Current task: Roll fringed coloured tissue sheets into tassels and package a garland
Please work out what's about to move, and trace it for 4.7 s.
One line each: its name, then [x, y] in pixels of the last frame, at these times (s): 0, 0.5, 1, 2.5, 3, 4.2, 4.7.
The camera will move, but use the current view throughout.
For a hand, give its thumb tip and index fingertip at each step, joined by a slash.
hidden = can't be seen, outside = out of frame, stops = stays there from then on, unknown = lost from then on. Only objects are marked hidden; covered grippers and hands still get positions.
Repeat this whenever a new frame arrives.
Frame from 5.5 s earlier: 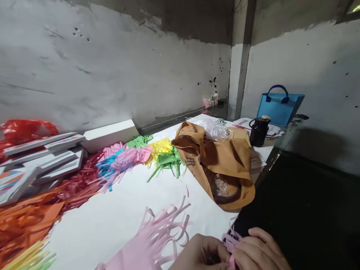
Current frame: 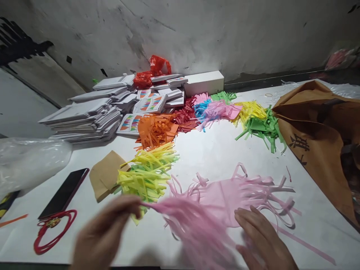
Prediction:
pink fringed tissue tassel: [188, 221] [140, 176] stops
pink fringed tissue sheet: [228, 199] [230, 203] [229, 216] [221, 212] [222, 212] [223, 219] [216, 218]
left hand: [127, 202]/[132, 201] [222, 230]/[229, 219] [213, 233]/[222, 232] [208, 218]/[212, 221] [203, 208]/[205, 218] [205, 216]/[207, 224] [209, 221]/[213, 225]
right hand: [241, 243]/[233, 223] [239, 232]/[230, 222] [247, 231]/[240, 234] [241, 224]/[228, 221] [238, 208]/[239, 220] [244, 219]/[241, 221] [229, 219]/[222, 226]

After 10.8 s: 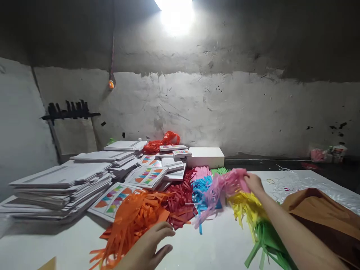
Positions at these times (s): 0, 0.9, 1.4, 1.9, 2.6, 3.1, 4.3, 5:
stack of pink fringed tissue: [229, 184] [247, 199] stops
left hand: [169, 245]/[176, 238] [198, 230]/[199, 225] [206, 219]/[204, 214] [199, 215]/[198, 212] [212, 215]/[211, 211] [213, 217]/[211, 213] stops
right hand: [241, 178]/[243, 176] [213, 196]/[213, 188] [218, 197]/[219, 191] unknown

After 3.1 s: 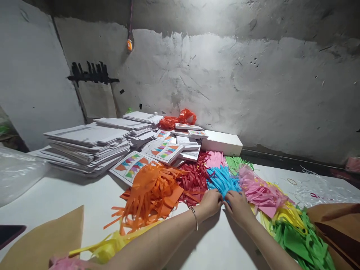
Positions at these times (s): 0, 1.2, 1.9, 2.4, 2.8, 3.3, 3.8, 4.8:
right hand: [223, 202]/[224, 200] [231, 209]/[228, 204] [227, 198]/[229, 195] [227, 200]/[229, 197] [224, 198]/[226, 194] [226, 201]/[228, 198] [224, 198]/[228, 196] [226, 198]/[228, 196]

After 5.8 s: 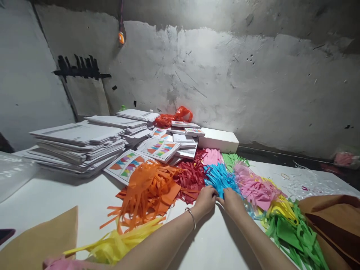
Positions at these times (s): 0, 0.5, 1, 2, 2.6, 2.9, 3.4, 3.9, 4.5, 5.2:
blue fringed tissue sheet: [220, 179] [220, 180] [220, 178] [220, 179] [221, 179] [220, 180] [222, 178] [233, 191] outside outside
left hand: [221, 194]/[219, 191] [220, 193]/[219, 190] [220, 192]/[218, 189] [223, 200]/[222, 199] [223, 204]/[224, 203] [225, 204]/[223, 203] [228, 197]/[226, 193] [211, 145]/[209, 144] outside/[297, 237] outside
right hand: [218, 198]/[221, 194] [220, 200]/[223, 197] [219, 193]/[222, 189] [227, 187]/[227, 187] [229, 189]/[231, 186] [236, 202]/[228, 192] [229, 203]/[228, 202] [273, 229]/[266, 229] outside unknown

